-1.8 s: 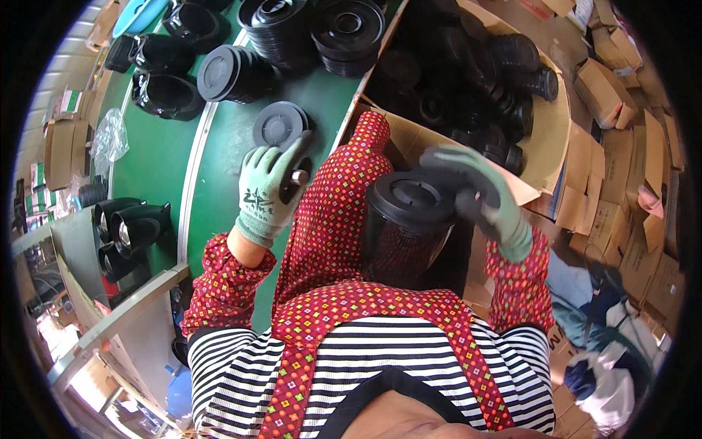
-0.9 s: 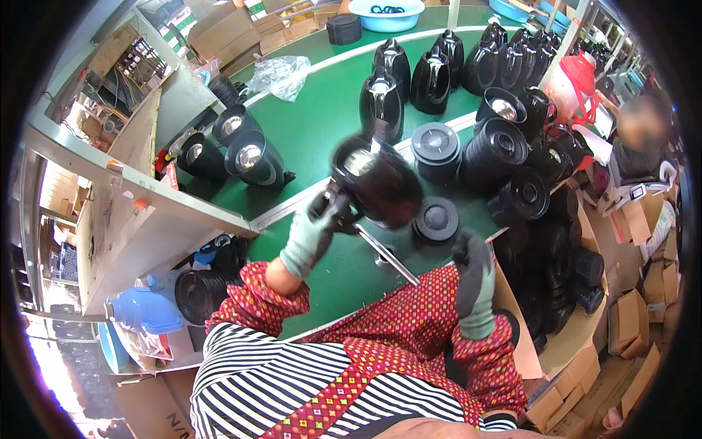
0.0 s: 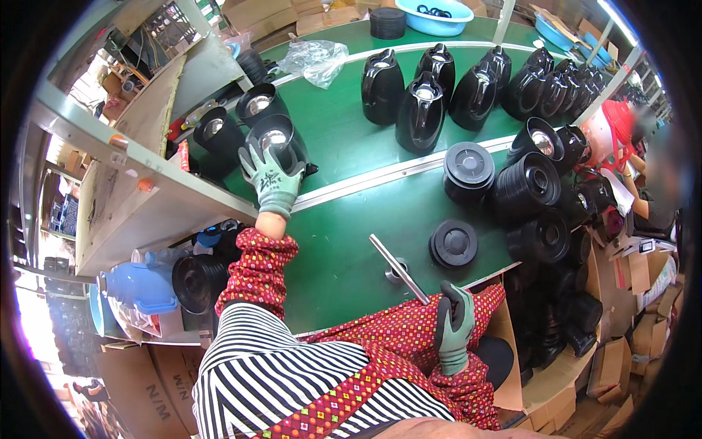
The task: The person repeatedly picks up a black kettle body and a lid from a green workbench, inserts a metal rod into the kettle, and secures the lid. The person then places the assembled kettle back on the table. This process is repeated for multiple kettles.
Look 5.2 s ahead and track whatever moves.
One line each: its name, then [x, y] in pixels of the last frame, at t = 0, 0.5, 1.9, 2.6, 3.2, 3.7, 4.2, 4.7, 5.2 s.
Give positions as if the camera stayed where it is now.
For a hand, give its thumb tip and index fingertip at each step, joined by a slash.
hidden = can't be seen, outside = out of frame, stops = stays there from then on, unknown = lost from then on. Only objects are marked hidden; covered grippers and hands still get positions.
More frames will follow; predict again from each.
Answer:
glossy black kettle: [278, 146] [381, 181] [382, 276] [464, 333] [478, 364] [481, 373] [486, 362] [480, 353] [468, 354]
round black plastic lid: [454, 243] [454, 243] [457, 243] [504, 350] [499, 377] [499, 390] [505, 386] [505, 383] [509, 402]
left hand: [298, 166]/[270, 142] [361, 226]/[361, 215] [373, 278]/[389, 262] [425, 313]/[440, 286] [447, 337]/[474, 303] [451, 352]/[482, 321] [452, 335]/[471, 305] [445, 297]/[458, 288] [422, 318]/[441, 304]
right hand: [442, 301]/[446, 287] [449, 264]/[460, 238] [448, 249]/[476, 214] [519, 365]/[516, 317] [520, 357]/[504, 329] [531, 365]/[510, 337] [537, 392]/[531, 345] [526, 384]/[540, 342] [484, 424]/[532, 386]

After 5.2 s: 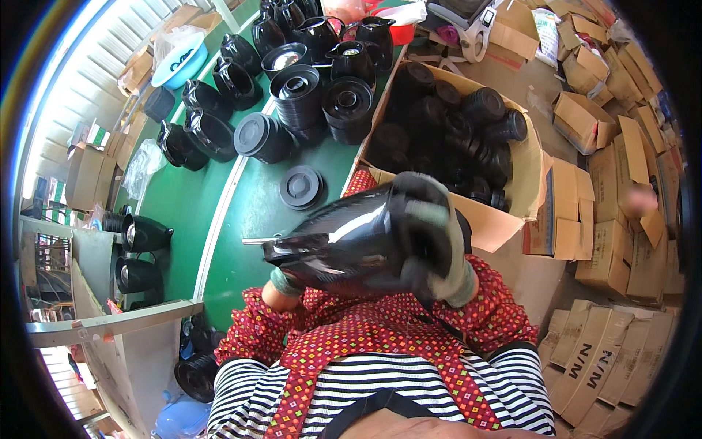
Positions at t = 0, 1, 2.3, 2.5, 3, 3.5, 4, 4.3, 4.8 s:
glossy black kettle: [351, 241] [363, 231] [397, 266] [391, 254] [421, 253] [391, 258] stops
metal T-handle socket wrench: [261, 241] [261, 241] [288, 234] [313, 199] [355, 207] [402, 217] [394, 205] [388, 197] [389, 215]
round black plastic lid: [415, 236] hidden [397, 235] [389, 231] hidden hidden hidden [387, 236] [387, 236]
left hand: [328, 255]/[335, 231] [349, 268]/[354, 228] [274, 252]/[278, 225] [291, 227]/[295, 198] [397, 197]/[422, 183] [391, 235]/[408, 223] [393, 209]/[392, 159] [377, 203]/[389, 189] [377, 204]/[389, 189]
right hand: [398, 276]/[395, 203] [384, 270]/[366, 229] [418, 228]/[415, 228] [400, 235]/[399, 212] [388, 193]/[380, 190] [366, 210]/[374, 212] [383, 205]/[384, 197] [400, 222]/[398, 190] [407, 225]/[403, 192]

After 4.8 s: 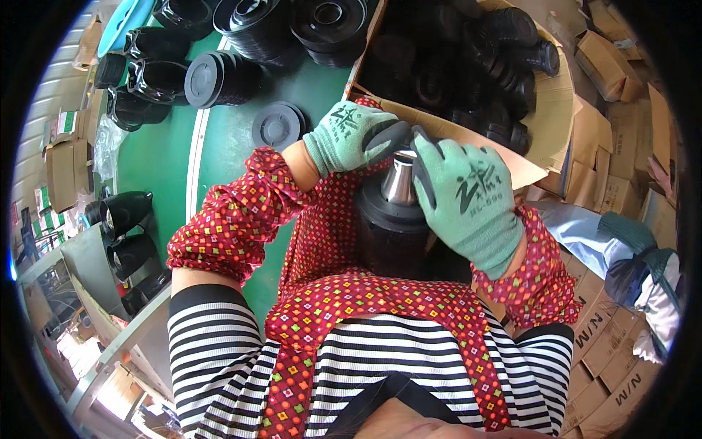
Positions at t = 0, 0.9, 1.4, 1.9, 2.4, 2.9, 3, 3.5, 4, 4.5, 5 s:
glossy black kettle: [393, 228] [393, 228] [393, 228] [402, 214] [381, 129] [161, 147] [156, 135] [154, 125] [154, 125] [154, 125] [174, 108]
glossy black kettle: [126, 212] [126, 212] [126, 212] [126, 212] [126, 212] [126, 212] [126, 212] [116, 205] [125, 196] [208, 185] [345, 168]
metal T-handle socket wrench: [403, 170] [376, 146] [212, 208] [232, 205] [244, 201] [231, 211] stops
round black plastic lid: [393, 202] [393, 202] [393, 202] [401, 176] hidden hidden hidden hidden hidden hidden hidden
left hand: [383, 143]/[397, 123] [339, 148]/[347, 106] [212, 218]/[209, 214] [240, 212]/[232, 209] [273, 217]/[232, 195] [172, 188]/[176, 179] [164, 160]/[169, 157] [138, 181]/[110, 204] [139, 200]/[126, 207] [233, 251]/[215, 233] [144, 107]/[143, 125]
right hand: [424, 178]/[419, 133] [447, 139]/[438, 110] [501, 235]/[511, 208] [405, 207]/[419, 163] [442, 62]/[406, 59] [291, 120]/[284, 121] [301, 128]/[297, 129] [297, 146]/[295, 148] [290, 155]/[290, 152] [204, 158]/[209, 151] [416, 140]/[377, 155]

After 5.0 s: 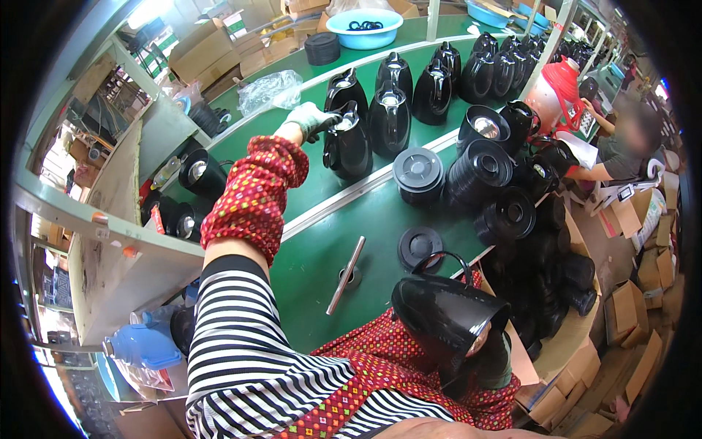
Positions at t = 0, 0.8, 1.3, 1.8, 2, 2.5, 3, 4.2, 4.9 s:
glossy black kettle: [450, 316] [457, 297] [460, 336] [375, 324] [343, 310] [341, 294] [405, 330] [457, 348] [457, 358]
round black plastic lid: [420, 249] [420, 249] [420, 249] [420, 249] [422, 248] [428, 258] [463, 348] [500, 374] [484, 384]
left hand: [341, 119]/[321, 125] [341, 123]/[317, 128] [394, 317]/[415, 303] [358, 311]/[383, 304] [323, 288]/[354, 284] [318, 276]/[347, 275] [372, 296]/[395, 301] [407, 318]/[418, 295] [430, 349]/[460, 322]
right hand: [501, 329]/[473, 322] [504, 305]/[474, 299] [508, 340]/[468, 303] [415, 323]/[383, 283] [409, 266]/[417, 231] [418, 270]/[439, 229] [445, 384]/[484, 320] [532, 369]/[513, 324] [480, 342]/[472, 321]

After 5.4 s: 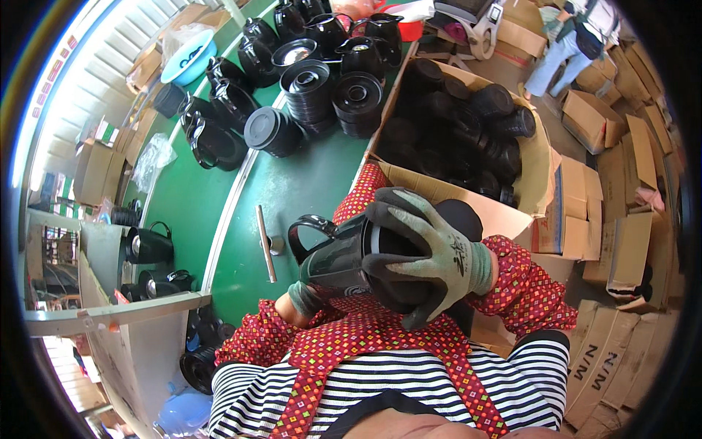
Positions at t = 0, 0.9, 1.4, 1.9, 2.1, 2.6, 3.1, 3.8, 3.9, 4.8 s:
glossy black kettle: [356, 258] [349, 226] [353, 224] [393, 236] [421, 248] [404, 258] [416, 228] stops
metal T-handle socket wrench: [268, 244] [268, 244] [268, 244] [268, 244] [268, 244] [268, 232] [404, 181] [417, 182] [415, 183] [397, 201]
round black plastic lid: [395, 258] hidden hidden hidden hidden [404, 231] [390, 213] stops
left hand: [350, 261]/[376, 248] [331, 226]/[328, 159] [347, 262]/[354, 221] [416, 307]/[444, 299] [352, 291]/[348, 252] [274, 248]/[257, 227] [381, 187]/[381, 159] [444, 268]/[473, 228] [439, 273]/[468, 233] [375, 220]/[389, 185]
right hand: [407, 323]/[373, 259] [371, 271]/[355, 200] [377, 264]/[359, 221] [390, 177]/[380, 189] [433, 191]/[426, 197] [425, 232]/[422, 229] [393, 181]/[381, 163] [393, 193]/[378, 185] [388, 197]/[374, 191] [420, 214]/[406, 186]

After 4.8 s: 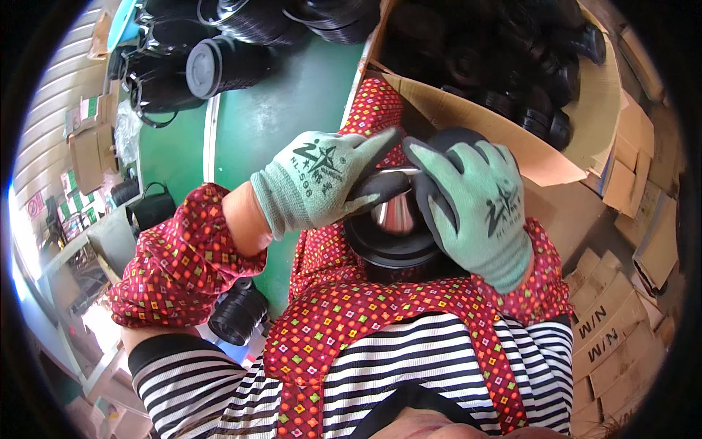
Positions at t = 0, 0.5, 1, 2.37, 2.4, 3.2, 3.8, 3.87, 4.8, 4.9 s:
glossy black kettle: [162, 90] [162, 90] [162, 90] [170, 78] [172, 77] [173, 86] [175, 80] stops
glossy black kettle: [395, 239] [395, 239] [361, 215] [143, 96] stops
glossy black kettle: [151, 211] [151, 211] [151, 211] [151, 211] [151, 211] [151, 211] [149, 200] [150, 201] [297, 184] [345, 178]
metal T-handle socket wrench: [395, 189] [400, 150] [281, 157] [288, 160] [288, 160] [288, 160] [288, 160] [288, 160] hidden hidden
left hand: [370, 189]/[393, 129] [369, 135]/[371, 117] [303, 165]/[274, 141] [175, 93]/[171, 99] [183, 91]/[180, 96] [194, 101]/[192, 100] [156, 190]/[143, 198] [156, 189]/[147, 195] [231, 238]/[188, 219] [249, 206]/[225, 176]
right hand: [436, 187]/[417, 144] [445, 203]/[442, 144] [462, 172]/[475, 125] [298, 110]/[302, 112] [295, 110]/[300, 113] [293, 120]/[297, 122] [331, 112]/[325, 115] [324, 118]/[318, 121] [365, 195]/[340, 153] [426, 185]/[393, 151]

